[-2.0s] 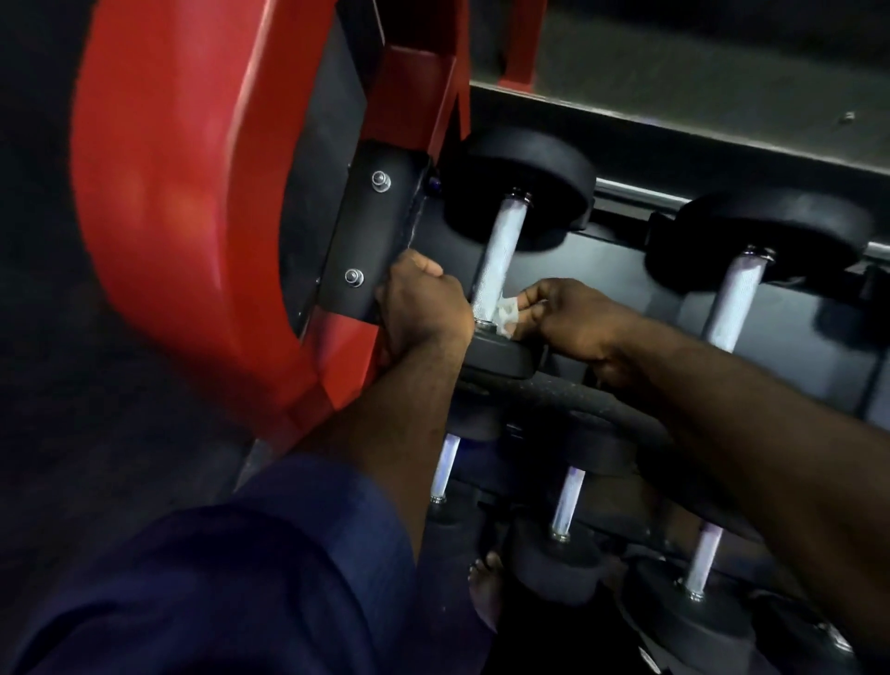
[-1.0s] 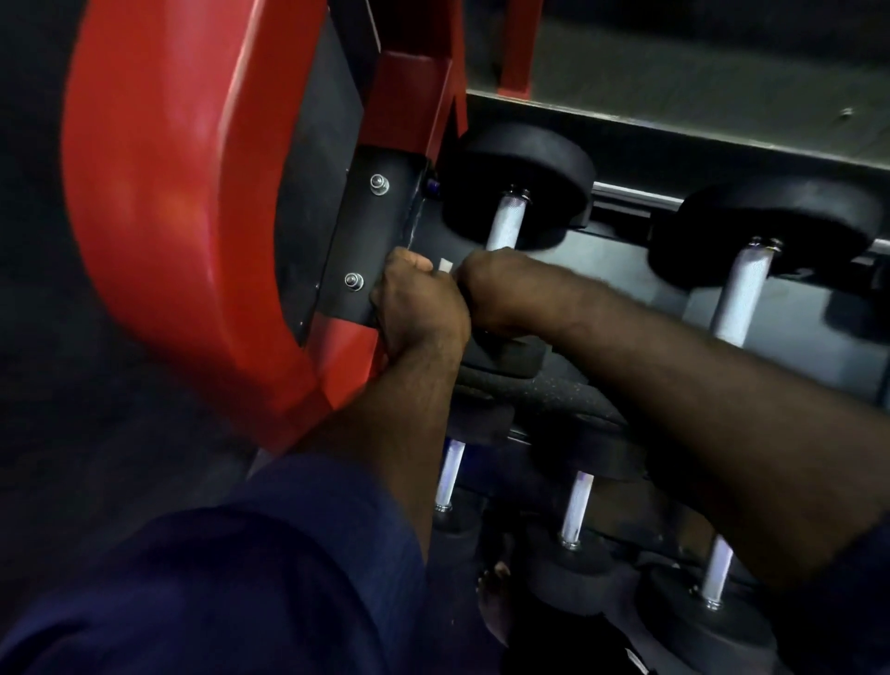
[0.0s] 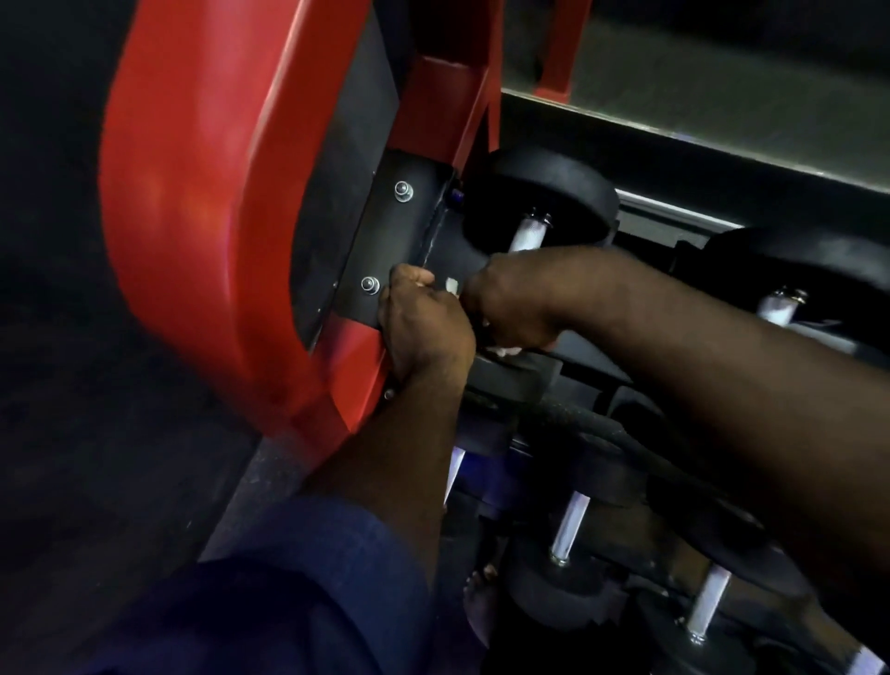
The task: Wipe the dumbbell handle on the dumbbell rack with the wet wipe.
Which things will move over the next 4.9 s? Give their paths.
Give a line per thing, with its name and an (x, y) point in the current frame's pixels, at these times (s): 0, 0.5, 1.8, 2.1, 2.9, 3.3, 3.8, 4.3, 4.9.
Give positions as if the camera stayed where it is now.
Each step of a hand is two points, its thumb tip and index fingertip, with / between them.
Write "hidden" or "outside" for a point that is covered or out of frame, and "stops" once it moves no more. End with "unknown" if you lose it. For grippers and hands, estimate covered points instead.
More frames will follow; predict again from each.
white wet wipe: (452, 287) (494, 330) (479, 323) (478, 309) (549, 265) (534, 294) (469, 286) (473, 315) (471, 269)
right hand: (518, 339)/(497, 327) (536, 360)/(506, 343) (502, 335)/(490, 318) (522, 332)/(496, 308) (528, 302)/(511, 284) (518, 330)/(535, 342) (501, 290)/(492, 279) (490, 314)/(482, 296) (514, 242)/(501, 224)

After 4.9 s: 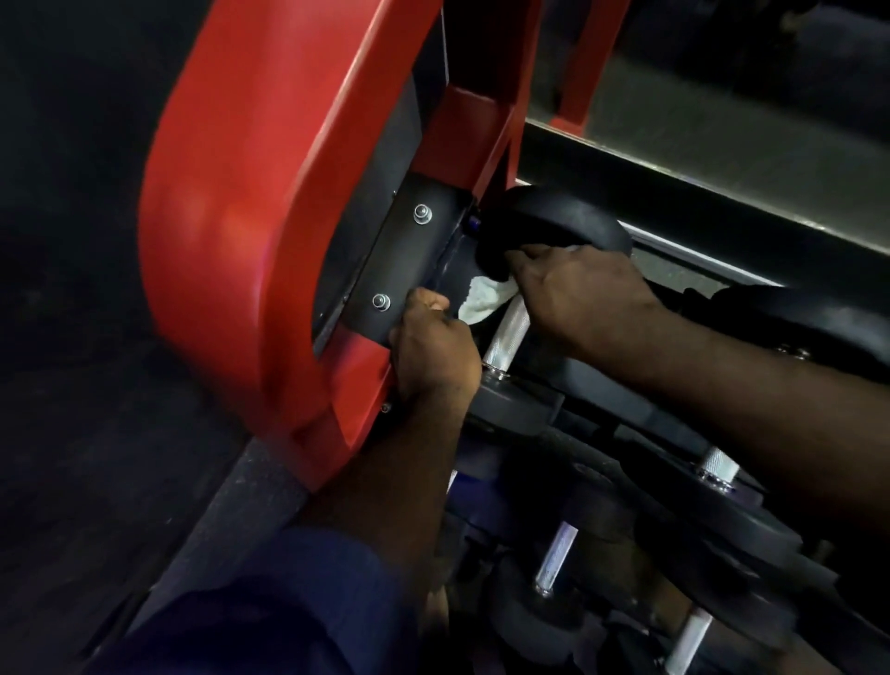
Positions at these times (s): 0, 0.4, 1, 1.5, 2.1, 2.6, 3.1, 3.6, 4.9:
white wet wipe: (485, 298) (493, 316) (495, 321) (523, 259) (534, 247) (520, 277) (566, 270) (560, 280) (525, 263)
left hand: (433, 322)/(445, 300) (438, 321)/(450, 300) (439, 321)/(449, 300) (446, 321)/(457, 301) (449, 317)/(465, 301) (448, 318)/(465, 300) (446, 311)/(464, 304) (448, 310)/(463, 301) (440, 310)/(459, 305)
right hand: (531, 276)/(518, 257) (535, 297)/(523, 284) (516, 334)/(520, 314) (536, 291)/(527, 271) (514, 294)/(522, 289) (536, 269)/(523, 255) (560, 284)/(566, 264) (568, 286)/(567, 274) (532, 317)/(514, 269)

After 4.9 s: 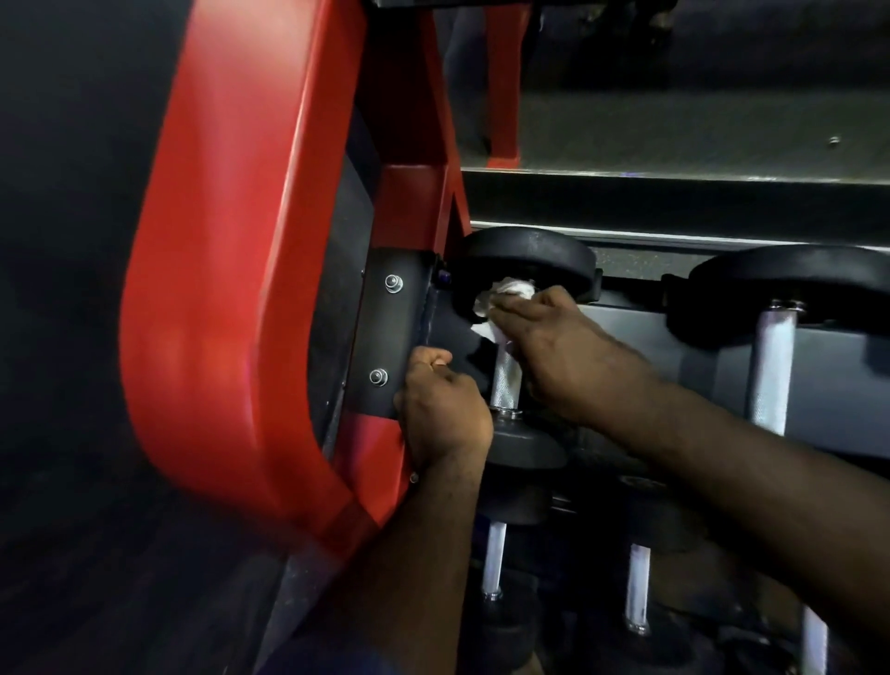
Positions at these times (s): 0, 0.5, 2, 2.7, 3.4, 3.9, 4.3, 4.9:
white wet wipe: (501, 301) (508, 294) (531, 300) (520, 377) (492, 411) (498, 410) (520, 408) (526, 396)
left hand: (435, 370)/(452, 359) (439, 370)/(451, 357) (437, 371)/(448, 356) (438, 373)/(449, 357) (446, 376)/(454, 356) (449, 364)/(461, 362) (461, 366)/(464, 368) (464, 364)/(469, 363)
right hand: (525, 350)/(493, 309) (520, 340)/(484, 282) (517, 344)/(500, 308) (525, 411)/(495, 386) (493, 422)/(488, 416) (500, 411)/(501, 436) (522, 408)/(536, 410) (548, 412)/(547, 430)

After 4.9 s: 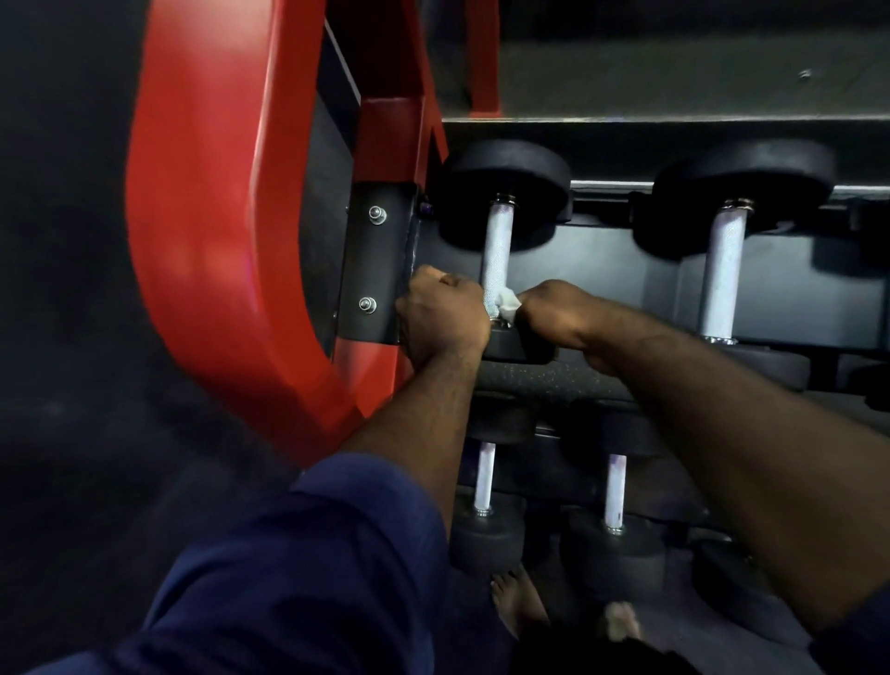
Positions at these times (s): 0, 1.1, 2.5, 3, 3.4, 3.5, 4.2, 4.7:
white wet wipe: (503, 303) (554, 519) hidden (485, 506) (491, 497) (493, 495) (487, 516) (489, 515)
left hand: (446, 277)/(450, 279) (449, 505)/(454, 500) unknown
right hand: (523, 317)/(523, 332) (567, 521)/(556, 517) unknown

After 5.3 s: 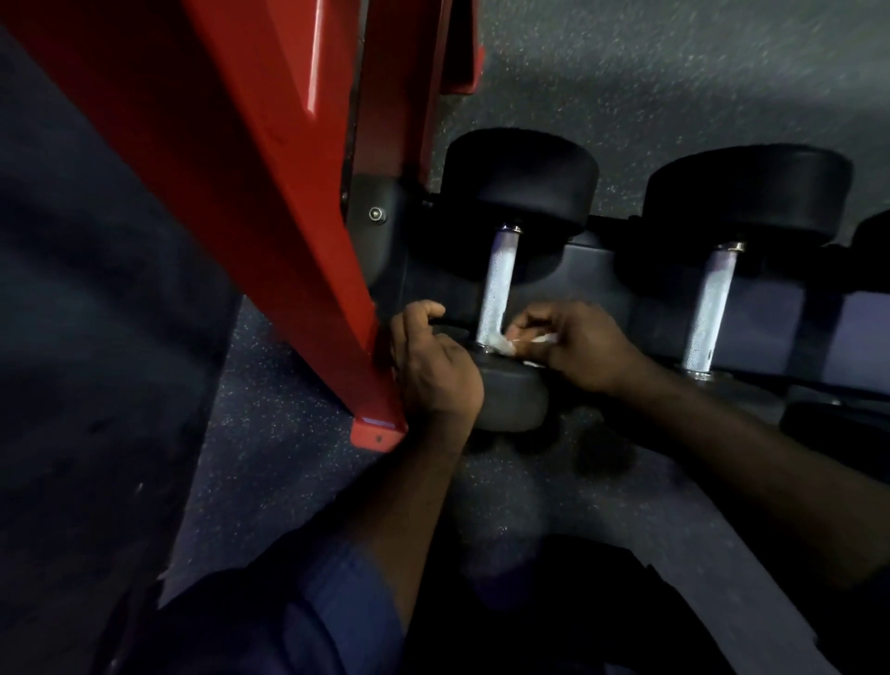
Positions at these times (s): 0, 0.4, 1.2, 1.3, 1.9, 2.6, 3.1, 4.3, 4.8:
white wet wipe: (506, 342) (507, 339) (515, 325) (517, 292) (527, 248) (522, 251) (495, 240) (463, 273) (526, 261)
left hand: (435, 343)/(444, 310) (436, 343)/(446, 314) (442, 343)/(458, 327) (447, 338)/(468, 331) (449, 312)/(459, 300) (446, 309)/(458, 314) (451, 308)/(459, 302) (437, 303)/(451, 312) (447, 303)/(457, 315)
right hand: (511, 354)/(515, 348) (519, 340)/(500, 324) (516, 335)/(500, 314) (524, 310)/(509, 288) (522, 256)/(521, 242) (526, 241)/(529, 251) (496, 281)/(485, 233) (481, 292)/(464, 272) (522, 266)/(522, 249)

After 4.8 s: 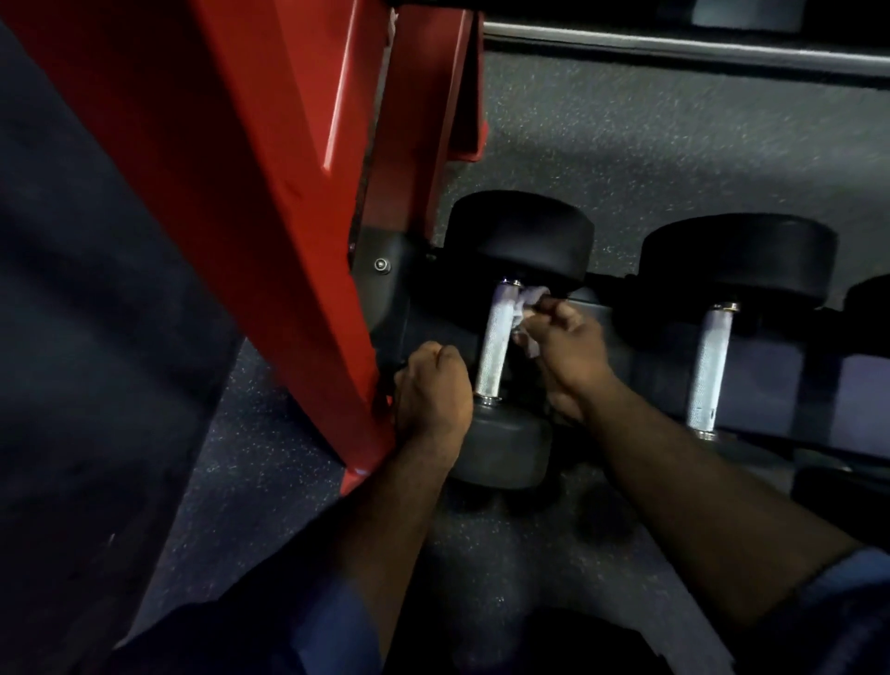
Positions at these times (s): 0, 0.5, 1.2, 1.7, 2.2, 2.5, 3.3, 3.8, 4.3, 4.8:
white wet wipe: (527, 315) (529, 315) (514, 382) (694, 327) (739, 324) (708, 331) (738, 311) (739, 314) (737, 320) (695, 325)
left hand: (448, 353)/(457, 365) (453, 354)/(465, 366) (468, 365)/(474, 358) (639, 368)/(641, 350) (730, 403)/(726, 371) (722, 399)/(713, 366) (728, 397)/(727, 377) (733, 396)/(726, 375) (727, 398)/(726, 380) (723, 402)/(723, 396)
right hand: (523, 319)/(523, 303) (521, 329)/(515, 307) (516, 404)/(510, 398) (701, 340)/(702, 332) (762, 329)/(753, 323) (716, 335)/(715, 318) (736, 323)/(721, 330) (724, 330)/(708, 326) (736, 322)/(724, 335) (719, 338)/(709, 326)

